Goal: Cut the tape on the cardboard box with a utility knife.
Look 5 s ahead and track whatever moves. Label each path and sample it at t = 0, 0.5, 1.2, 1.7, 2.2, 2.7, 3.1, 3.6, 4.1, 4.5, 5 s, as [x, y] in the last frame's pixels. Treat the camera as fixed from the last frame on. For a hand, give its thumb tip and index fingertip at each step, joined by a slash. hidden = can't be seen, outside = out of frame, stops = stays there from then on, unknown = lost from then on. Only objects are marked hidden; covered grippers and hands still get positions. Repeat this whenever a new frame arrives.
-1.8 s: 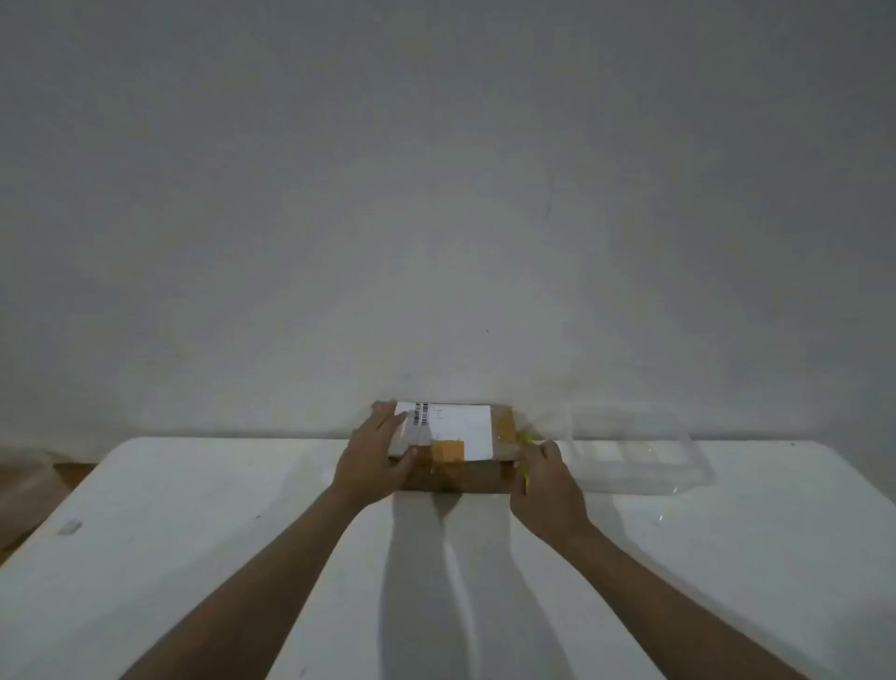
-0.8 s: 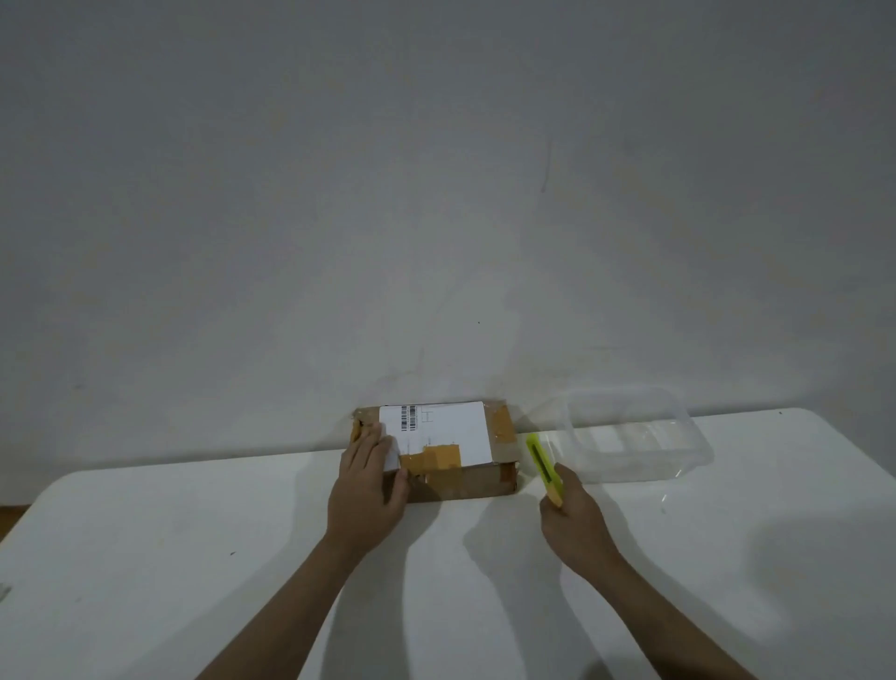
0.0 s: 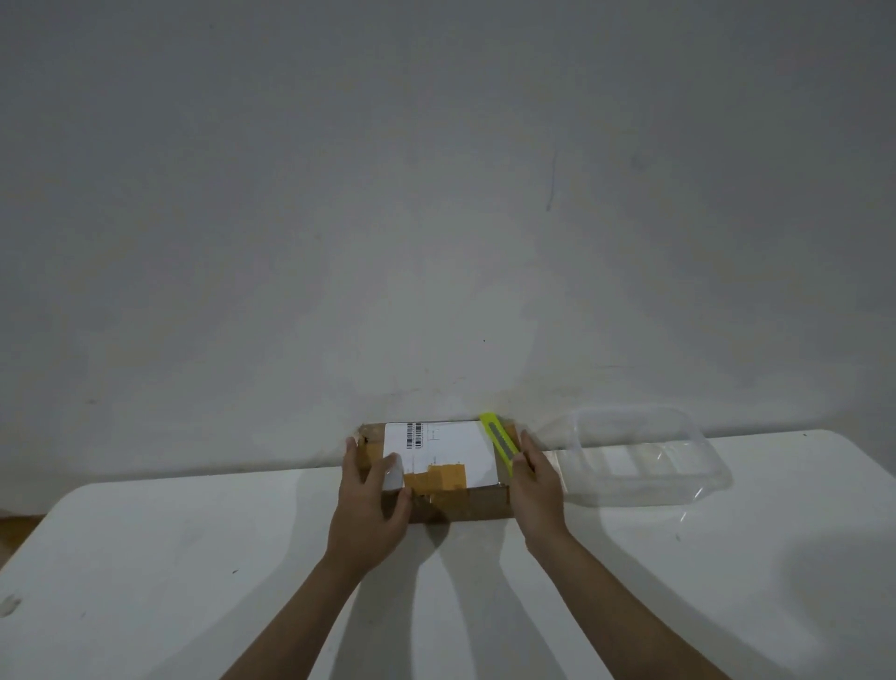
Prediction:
cardboard box with white label: [437, 471] [445, 501] [463, 584] stops
yellow-green utility knife: [503, 444] [518, 467] [554, 581] [610, 588] [620, 580] [615, 571] [614, 565] [624, 574] [630, 591] [644, 624] [671, 630]
left hand: [408, 487]/[395, 453] [415, 526]/[398, 487] [418, 618]/[405, 567] [526, 607]/[499, 521] [541, 592]/[528, 519] stops
right hand: [519, 454]/[519, 427] [537, 477]/[526, 447] [583, 609]/[567, 566] [630, 621]/[618, 578] [626, 592]/[620, 568] [621, 578]/[613, 557] [620, 571]/[614, 551] [632, 578]/[623, 563] [636, 594]/[628, 580] [652, 627]/[645, 619] [686, 643]/[674, 621]

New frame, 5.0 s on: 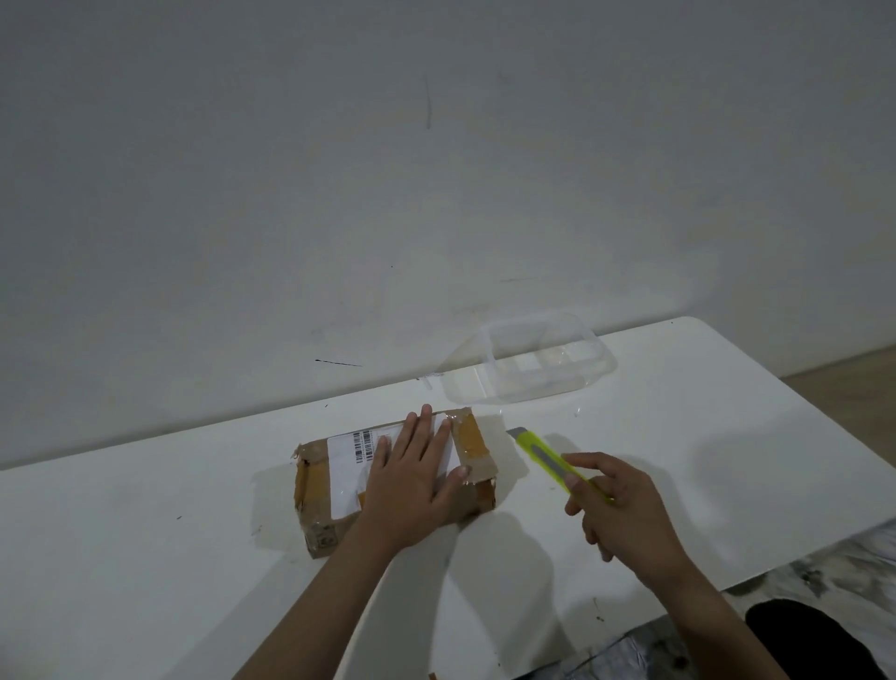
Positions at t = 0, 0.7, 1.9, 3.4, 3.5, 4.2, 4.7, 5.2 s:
cardboard box with white label: [395, 481] [368, 489] [398, 480] stops
yellow-green utility knife: [557, 465] [490, 466] [465, 446] [469, 456] [469, 457] [487, 474] [489, 487] [494, 504]
left hand: [463, 465]/[444, 415] [367, 510]/[371, 437] [420, 504]/[393, 433] stops
right hand: [568, 473]/[559, 459] [506, 479]/[497, 462] [470, 447]/[466, 433] [477, 456]/[470, 452] [478, 458]/[472, 453] [502, 469]/[492, 467] [504, 484]/[495, 481] [513, 501]/[501, 499]

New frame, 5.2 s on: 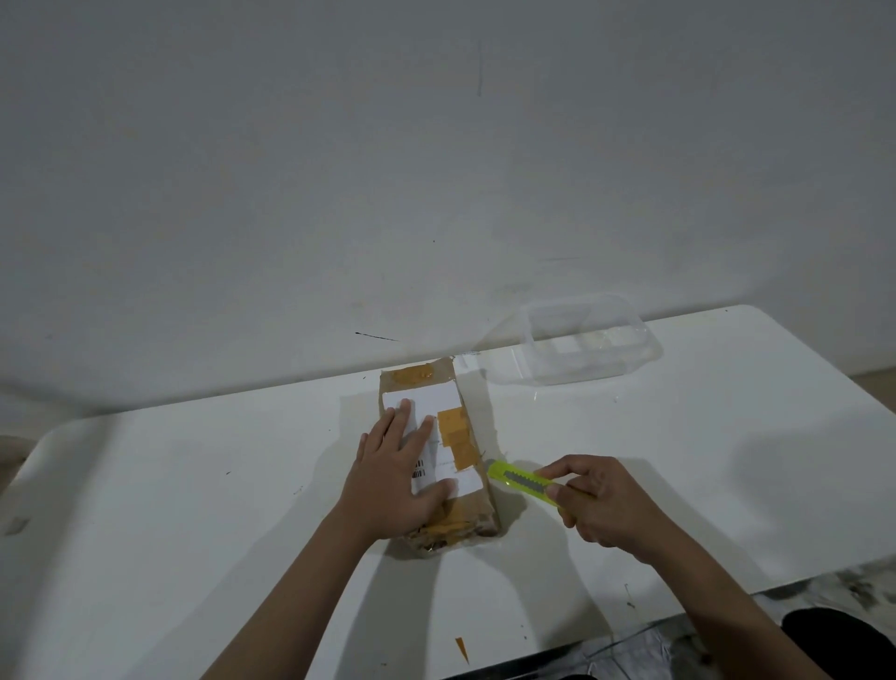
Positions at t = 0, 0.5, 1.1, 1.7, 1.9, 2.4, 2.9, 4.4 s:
cardboard box with white label: [435, 454] [432, 447] [437, 436] [432, 429] [432, 438] [438, 449] stops
yellow-green utility knife: [528, 484] [546, 448] [558, 458] [573, 445] [565, 439] [555, 430] [538, 422] [529, 431]
left hand: [457, 479]/[431, 409] [463, 455]/[420, 406] [478, 484]/[445, 415] [508, 455]/[465, 404] [510, 449]/[463, 417] [489, 456]/[472, 418] [488, 458]/[471, 410] [487, 452]/[469, 410]
right hand: [547, 483]/[535, 479] [563, 454]/[554, 447] [577, 466]/[567, 456] [578, 450]/[571, 434] [569, 445]/[563, 427] [564, 435]/[558, 428] [555, 436]/[549, 436] [557, 447]/[546, 449]

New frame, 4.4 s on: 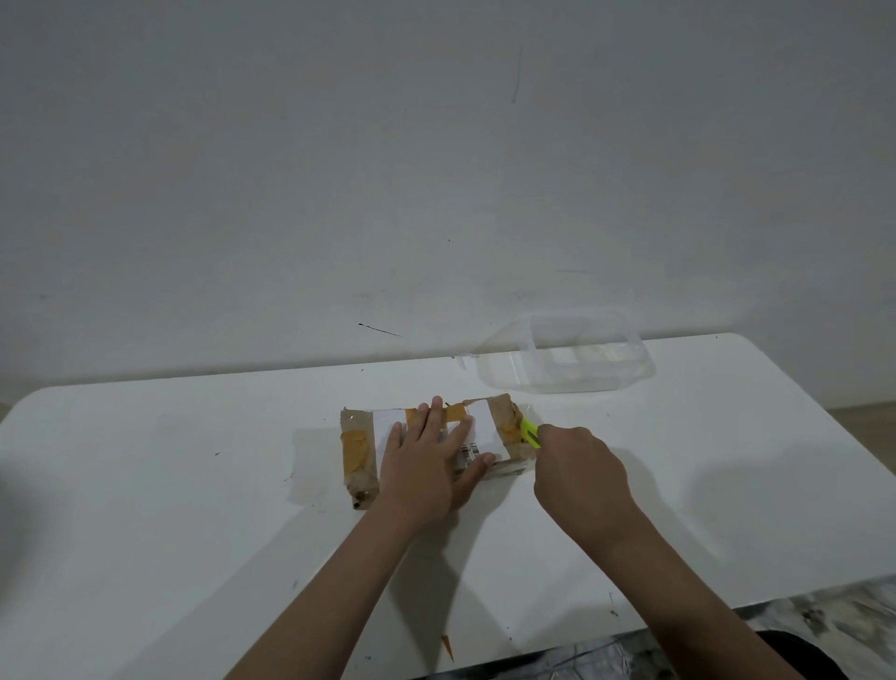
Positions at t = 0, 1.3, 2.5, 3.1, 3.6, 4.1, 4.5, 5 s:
yellow-green utility knife: [532, 435] [535, 426] [545, 439] [545, 436] [547, 431] [562, 418] [599, 400] [580, 417]
right hand: [558, 453]/[547, 454] [561, 439]/[555, 449] [563, 446]/[558, 445] [571, 449]/[563, 455] [569, 443]/[563, 446] [568, 422]/[567, 418] [598, 415]/[600, 410] [585, 444]/[574, 420]

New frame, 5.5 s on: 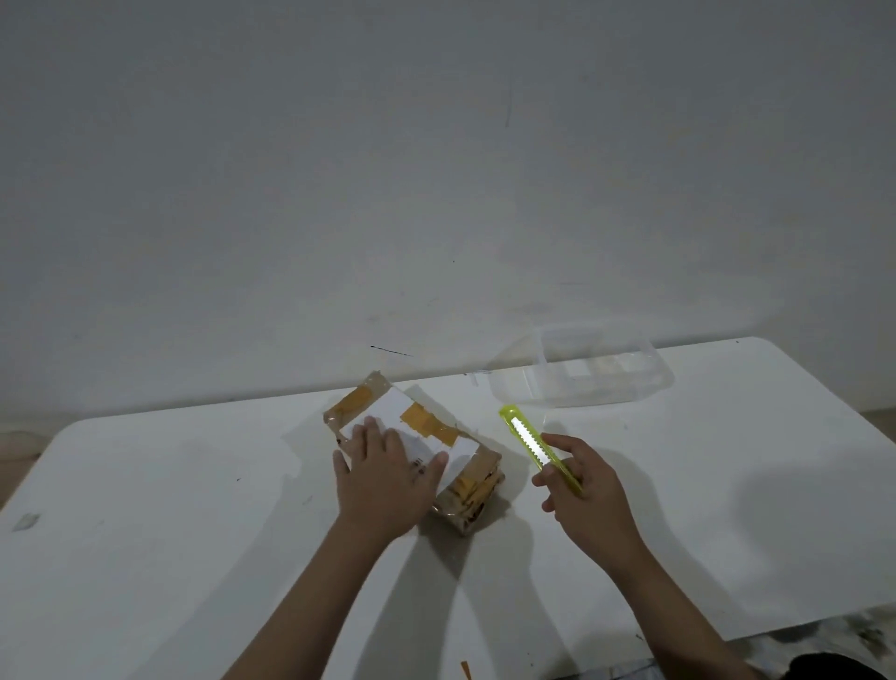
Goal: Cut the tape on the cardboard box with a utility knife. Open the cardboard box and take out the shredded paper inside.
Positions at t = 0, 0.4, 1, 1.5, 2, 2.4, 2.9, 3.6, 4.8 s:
cardboard box with white label: [416, 451] [401, 462] [399, 440] [402, 431] [404, 442] [399, 444] [401, 439] [404, 427] [437, 467]
yellow-green utility knife: [538, 447] [527, 428] [502, 384] [488, 365] stops
bunch of shredded paper: hidden hidden hidden hidden hidden [392, 436] [392, 436] [392, 436] [440, 473]
left hand: [443, 453]/[391, 426] [412, 448]/[414, 407] [415, 475]/[418, 401] [407, 474]/[373, 404] [388, 473]/[323, 400] [384, 483]/[287, 394] [380, 481]/[313, 419] [374, 441]/[321, 375] [428, 455]/[409, 426]
right hand: [548, 467]/[537, 440] [538, 451]/[529, 423] [514, 408]/[515, 404] [453, 436]/[463, 398] [453, 428]/[468, 406] [448, 395]/[482, 369] [449, 389]/[484, 390] [442, 399]/[466, 353] [460, 461]/[465, 425]

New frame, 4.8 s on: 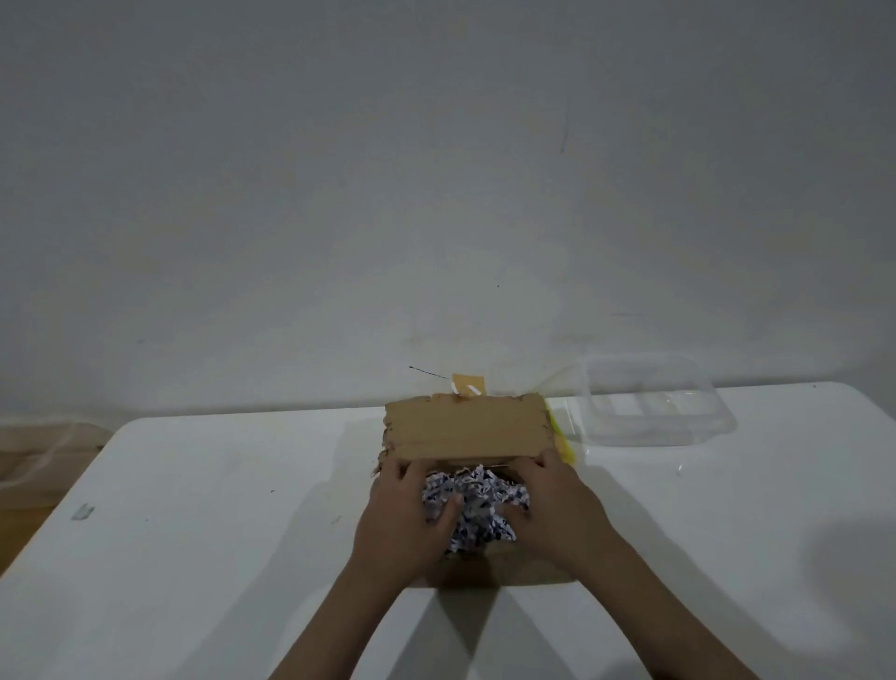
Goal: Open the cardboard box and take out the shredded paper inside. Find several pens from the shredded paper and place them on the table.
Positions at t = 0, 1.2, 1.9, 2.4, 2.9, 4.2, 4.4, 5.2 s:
cardboard box with white label: [470, 498] [470, 498] [470, 498] [470, 498] [470, 498] [470, 498] [470, 498] [454, 472]
bunch of shredded paper: [473, 508] [468, 515] [471, 505] [482, 471] [582, 416] [741, 513] stops
left hand: [461, 488]/[444, 455] [465, 526]/[457, 484] [468, 520]/[456, 468] [484, 483]/[467, 423] [573, 422]/[567, 379] [762, 498]/[739, 423] [734, 481]/[721, 410] [424, 471]/[406, 445]
right hand: [495, 497]/[502, 458] [466, 546]/[456, 489] [481, 530]/[471, 479] [488, 490]/[487, 432] [592, 437]/[592, 383] [771, 503]/[745, 431] [765, 473]/[735, 414] [498, 437]/[479, 414]

